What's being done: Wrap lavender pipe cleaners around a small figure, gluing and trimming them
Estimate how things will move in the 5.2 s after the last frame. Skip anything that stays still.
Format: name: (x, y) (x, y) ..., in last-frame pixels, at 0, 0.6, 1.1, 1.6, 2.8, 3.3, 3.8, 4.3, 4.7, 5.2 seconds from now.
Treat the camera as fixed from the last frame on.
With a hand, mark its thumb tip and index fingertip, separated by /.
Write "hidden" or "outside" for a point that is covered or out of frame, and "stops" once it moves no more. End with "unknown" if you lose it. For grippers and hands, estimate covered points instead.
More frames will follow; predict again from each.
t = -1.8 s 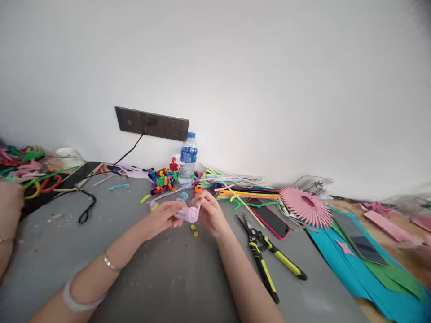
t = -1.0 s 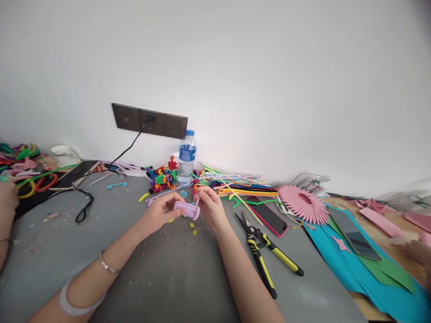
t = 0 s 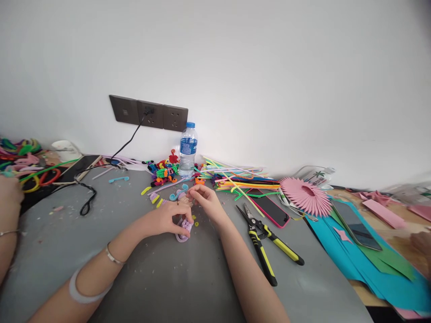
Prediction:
lavender pipe cleaner figure: (184, 231) (182, 233) (181, 230) (177, 234) (182, 234) (180, 195) (183, 193) (184, 193) (188, 213) (181, 201)
left hand: (192, 234)/(189, 227) (187, 237)/(188, 234) (184, 233)/(188, 228) (176, 233)/(182, 232) (181, 238)/(192, 232) (177, 187)/(176, 185) (179, 187)/(179, 188) (179, 187)/(180, 189) (186, 203)/(186, 208) (183, 197)/(178, 197)
right hand: (190, 190)/(189, 194) (193, 189)/(191, 191) (194, 188)/(192, 190) (194, 187)/(193, 190) (194, 188)/(192, 190) (198, 185)/(190, 190) (199, 188)/(198, 191) (199, 187)/(200, 192) (197, 194)/(197, 196) (191, 192)/(191, 195)

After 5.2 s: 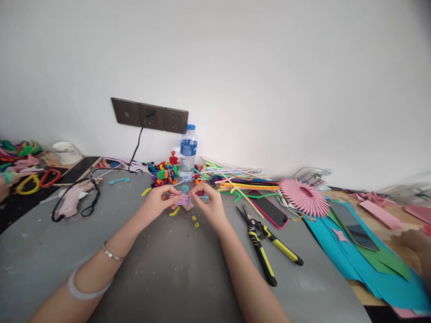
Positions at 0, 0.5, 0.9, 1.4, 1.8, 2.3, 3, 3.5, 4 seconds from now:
lavender pipe cleaner figure: (182, 201) (179, 190) (181, 190) (183, 189) (185, 191) (187, 193) (190, 194) (186, 195) (186, 194)
left hand: (184, 198)/(179, 198) (180, 189)/(171, 192) (180, 187)/(170, 194) (180, 188)/(171, 194) (181, 190)/(176, 195) (182, 190)/(184, 193) (185, 193)/(185, 188) (185, 197)/(182, 191) (186, 197)/(181, 193)

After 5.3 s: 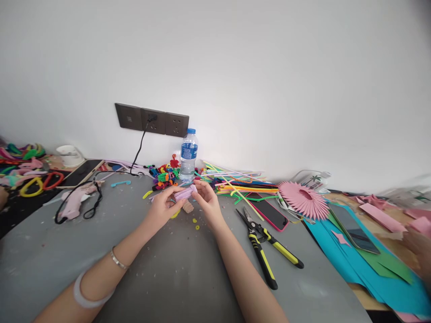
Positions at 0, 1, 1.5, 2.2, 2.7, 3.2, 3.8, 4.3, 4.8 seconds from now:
lavender pipe cleaner figure: (185, 193) (185, 191) (189, 194) (180, 188) (182, 191) (186, 193) (188, 207) (182, 200) (181, 199)
left hand: (184, 199)/(186, 193) (186, 197)/(184, 189) (187, 199)/(188, 191) (182, 195)/(174, 191) (183, 195)/(179, 189) (185, 198)/(184, 193) (185, 209)/(190, 205) (183, 203)/(182, 202) (182, 202)/(177, 205)
right hand: (192, 192)/(194, 183) (193, 195)/(192, 184) (201, 192)/(196, 185) (193, 199)/(198, 199) (198, 192)/(201, 194) (201, 191)/(202, 191) (196, 194)/(199, 196) (196, 196)/(194, 199) (193, 198)/(190, 200)

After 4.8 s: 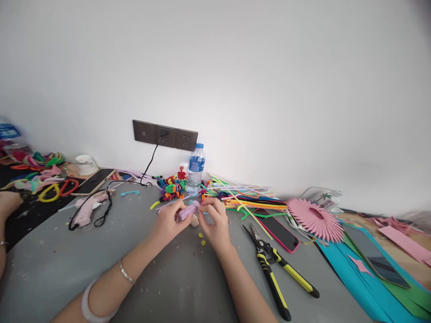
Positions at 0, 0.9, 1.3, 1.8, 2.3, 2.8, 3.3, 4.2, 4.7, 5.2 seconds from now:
lavender pipe cleaner figure: (189, 211) (189, 207) (190, 207) (191, 208) (193, 208) (192, 207) (189, 221) (189, 210) stops
left hand: (190, 214)/(185, 217) (189, 212)/(187, 210) (189, 212)/(187, 208) (190, 213)/(187, 209) (196, 216)/(190, 210) (194, 211)/(192, 203) (192, 208)/(196, 218) (193, 215)/(195, 204) stops
right hand: (201, 210)/(198, 213) (198, 207)/(202, 210) (199, 208)/(209, 202) (197, 211)/(197, 204) (198, 209)/(197, 205) (197, 208)/(196, 204) (195, 218)/(193, 212) (197, 209)/(193, 206) (197, 210)/(191, 211) (198, 211)/(193, 213)

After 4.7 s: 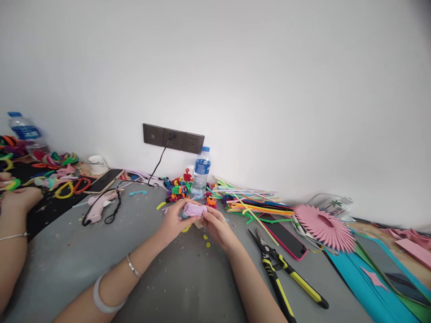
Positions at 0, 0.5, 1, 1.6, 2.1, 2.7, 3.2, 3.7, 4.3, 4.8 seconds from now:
right hand: (203, 212)/(197, 212) (204, 212)/(199, 214) (204, 212)/(199, 216) (210, 206)/(199, 213) (203, 210)/(203, 210) (209, 209)/(210, 217) (209, 209)/(210, 213) (221, 204)/(226, 211) (220, 202)/(223, 204) (217, 202)/(222, 199)

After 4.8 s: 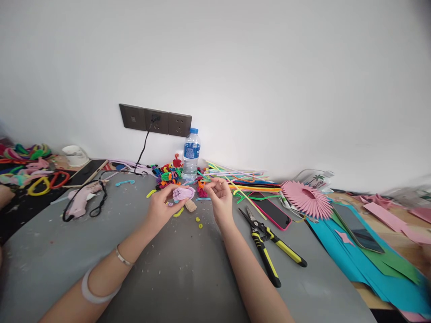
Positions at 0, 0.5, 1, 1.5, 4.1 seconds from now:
lavender pipe cleaner figure: (183, 194) (183, 193) (184, 199) (183, 198) (171, 183)
pink hot glue gun: (80, 200) (80, 200) (80, 200) (80, 200) (199, 200)
left hand: (188, 198)/(185, 192) (187, 198)/(186, 192) (187, 201)/(189, 194) (187, 201)/(189, 195) (177, 182)/(176, 179)
right hand: (206, 186)/(212, 182) (195, 193)/(195, 194) (196, 193)/(196, 198) (198, 194)/(197, 198) (196, 207)/(181, 210)

